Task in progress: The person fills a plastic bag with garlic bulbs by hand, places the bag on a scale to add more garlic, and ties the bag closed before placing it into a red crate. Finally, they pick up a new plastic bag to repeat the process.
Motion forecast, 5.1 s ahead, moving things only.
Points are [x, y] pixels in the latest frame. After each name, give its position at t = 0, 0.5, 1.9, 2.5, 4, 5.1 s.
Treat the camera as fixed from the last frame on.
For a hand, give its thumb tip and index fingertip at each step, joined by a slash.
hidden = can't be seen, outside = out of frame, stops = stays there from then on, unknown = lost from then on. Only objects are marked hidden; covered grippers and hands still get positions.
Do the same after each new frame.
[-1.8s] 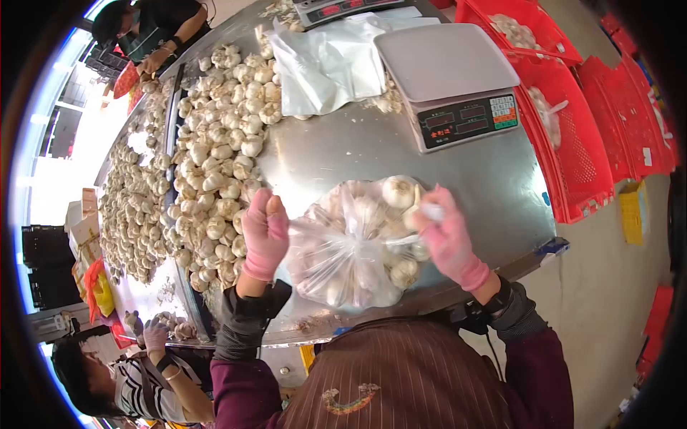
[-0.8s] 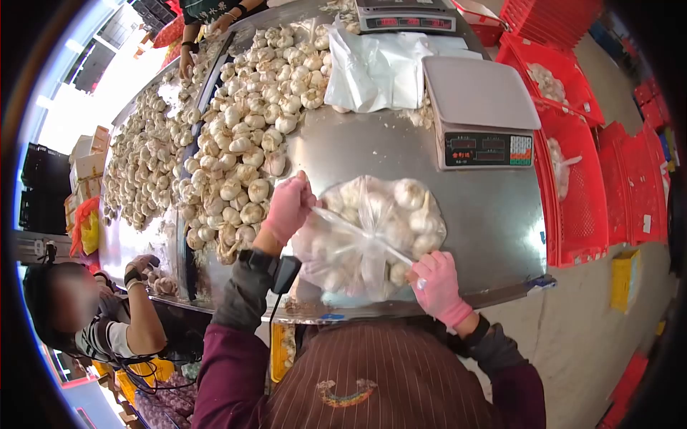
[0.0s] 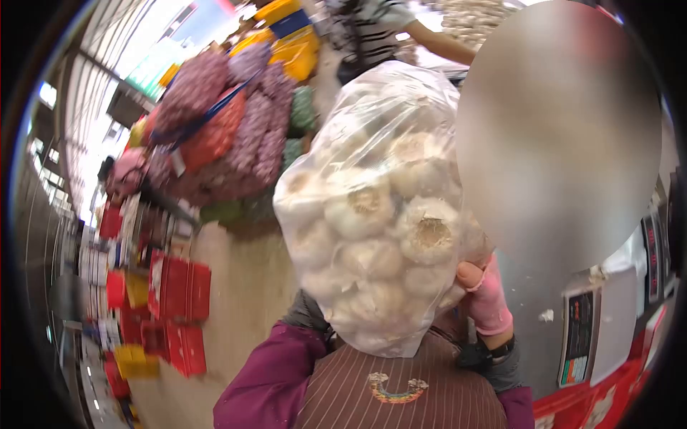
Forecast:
clear plastic bag full of garlic: [378, 209] [273, 343] hidden hidden hidden hidden
translucent plastic bag: hidden hidden [653, 262] [629, 209] [589, 80] [596, 232]
left hand: [314, 168]/[318, 165] [282, 319]/[277, 300] [536, 173]/[535, 171] [617, 181]/[622, 173] [571, 56]/[572, 58] [561, 127]/[564, 120]
right hand: [465, 272]/[446, 224] [311, 377]/[308, 352] [638, 328]/[636, 326] [615, 202]/[619, 207] [621, 221]/[619, 231] [591, 288]/[583, 286]

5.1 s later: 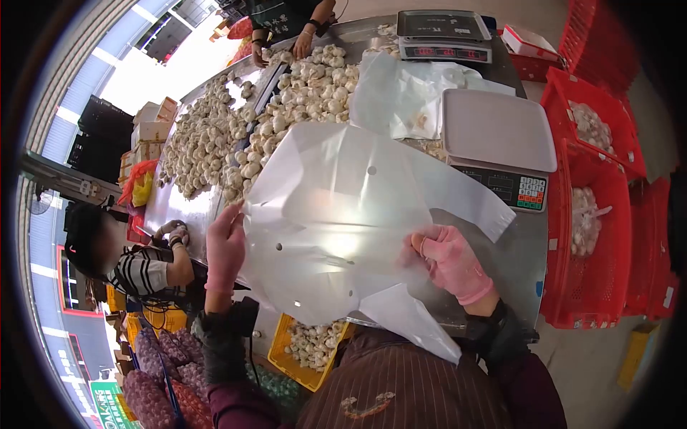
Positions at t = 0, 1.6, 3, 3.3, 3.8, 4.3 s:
translucent plastic bag: [343, 220] [373, 204] [329, 182] [331, 178] [366, 214] [356, 202]
left hand: [241, 216]/[239, 203] [255, 181]/[258, 177] [293, 129]/[301, 104] [324, 211]/[323, 199] [311, 258]/[325, 232] [312, 233]/[332, 194]
right hand: [406, 239]/[401, 248] [494, 219]/[498, 231] [345, 176]/[349, 160] [383, 181]/[374, 174] [402, 193]/[403, 175] [389, 231]/[369, 217]

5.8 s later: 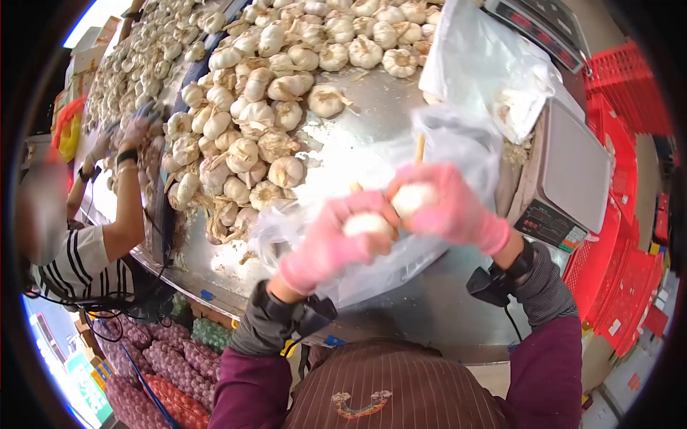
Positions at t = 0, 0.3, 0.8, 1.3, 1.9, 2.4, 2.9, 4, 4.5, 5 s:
translucent plastic bag: [392, 209] [400, 211] [411, 228] [400, 223] stops
garlic bulb: [367, 226] [380, 240] [399, 238] hidden hidden hidden hidden hidden hidden hidden
garlic bulb: [414, 199] [449, 251] hidden hidden hidden hidden hidden hidden hidden hidden
garlic bulb: hidden hidden hidden [332, 95] [326, 102] [421, 215] hidden hidden hidden hidden
garlic bulb: hidden hidden hidden [385, 86] [372, 96] [446, 216] hidden hidden hidden hidden
garlic bulb: hidden hidden hidden hidden hidden hidden [290, 180] [347, 289] hidden hidden
garlic bulb: hidden hidden hidden hidden hidden hidden hidden [392, 283] [432, 221] hidden
left hand: [380, 236]/[389, 227] [382, 258]/[395, 242] [403, 251]/[423, 232] [355, 116]/[344, 94] [313, 81]/[327, 77] [429, 229]/[431, 207] [290, 194]/[288, 183] [362, 307]/[368, 280] [346, 186]/[350, 157] [247, 234]/[230, 194]
right hand: [410, 216]/[395, 195] [444, 270]/[442, 245] [429, 254]/[437, 239] [388, 96]/[389, 87] [361, 64]/[355, 73] [429, 227]/[437, 199] [417, 309]/[413, 299] [397, 292]/[375, 283] [451, 214]/[452, 193] [298, 134]/[280, 114]

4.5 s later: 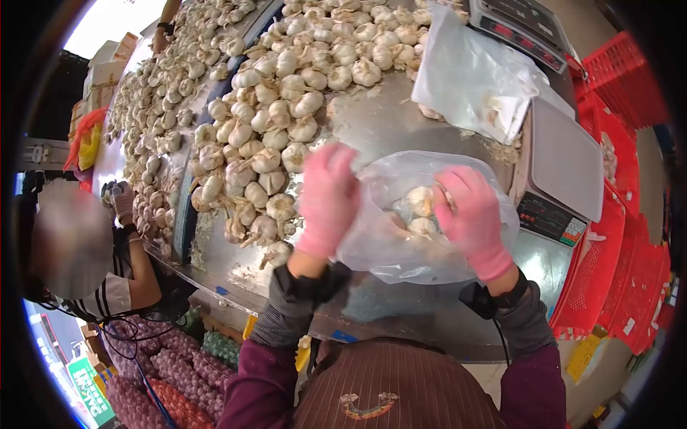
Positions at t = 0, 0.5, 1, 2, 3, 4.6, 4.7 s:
translucent plastic bag: [419, 218] [419, 218] [419, 218] [419, 218] [419, 218] [389, 217] [396, 222]
garlic bulb: hidden [295, 129] [291, 127] [442, 231] hidden hidden hidden
left hand: [350, 177]/[352, 152] [266, 218]/[253, 186] [266, 243]/[258, 217] [415, 230]/[417, 206] [259, 143]/[253, 146] [378, 250]/[386, 224] [368, 229]/[369, 204]
right hand: [438, 194]/[437, 175] [311, 143]/[296, 126] [301, 154]/[285, 128] [437, 261]/[432, 232] [303, 130]/[294, 125] [405, 159]/[408, 138] [423, 171]/[421, 155]

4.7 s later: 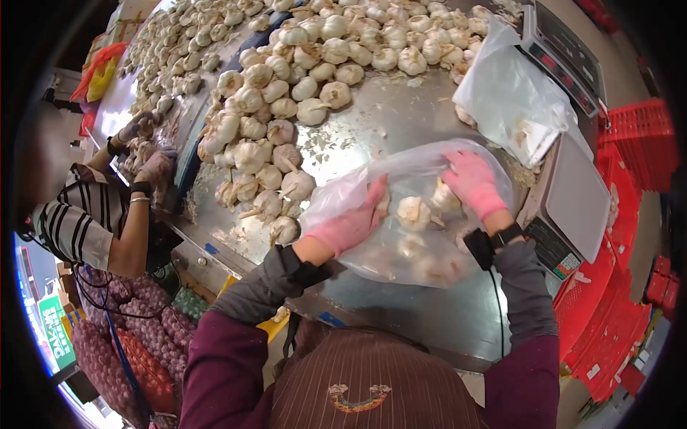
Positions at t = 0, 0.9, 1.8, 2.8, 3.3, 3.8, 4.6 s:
translucent plastic bag: [408, 214] [430, 207] stops
left hand: [385, 215]/[392, 191] [240, 224]/[240, 196] [251, 180]/[242, 166] [483, 227]/[484, 220] [415, 202]/[423, 176] [259, 209]/[262, 192] [262, 231]/[282, 218]
right hand: [448, 172]/[448, 155] [262, 185]/[256, 191] [295, 196]/[286, 182] [506, 204]/[494, 202] [448, 199]/[457, 172] [288, 252]/[273, 246] [315, 235]/[297, 257]

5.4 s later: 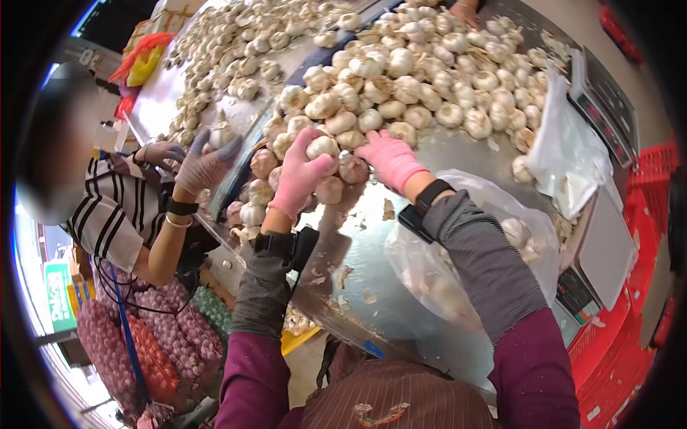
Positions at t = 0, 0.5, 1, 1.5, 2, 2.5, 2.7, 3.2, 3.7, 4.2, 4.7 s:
garlic bulb: [322, 151] [466, 231] [449, 292] hidden hidden hidden hidden hidden hidden hidden hidden
garlic bulb: hidden [508, 240] [482, 302] hidden hidden hidden hidden hidden hidden hidden hidden
garlic bulb: hidden hidden hidden [471, 155] [507, 279] hidden hidden hidden hidden hidden hidden
garlic bulb: hidden hidden hidden [503, 171] [533, 297] hidden hidden hidden hidden hidden hidden
garlic bulb: hidden hidden hidden hidden [509, 218] [448, 183] [432, 174] hidden hidden hidden hidden
garlic bulb: hidden hidden hidden hidden [532, 202] [503, 185] [492, 180] [531, 284] hidden hidden hidden
garlic bulb: hidden hidden hidden hidden hidden hidden hidden hidden [531, 181] [491, 299] hidden
left hand: [331, 160]/[328, 138] [487, 244]/[483, 222] [443, 307]/[453, 289] [473, 159]/[481, 148] [522, 287]/[512, 283] [445, 204]/[449, 185] [449, 168]/[453, 165] [468, 299]/[482, 289] [527, 160]/[527, 160] [476, 301]/[480, 290] [496, 138]/[497, 131]
right hand: [375, 166]/[363, 154] [492, 234]/[490, 223] [471, 322]/[473, 307] [500, 181]/[498, 158] [514, 314]/[525, 290] [472, 190]/[469, 175] [475, 160]/[467, 161] [494, 301]/[500, 285] [527, 177]/[525, 169] [486, 303]/[496, 283] [512, 143]/[508, 132]

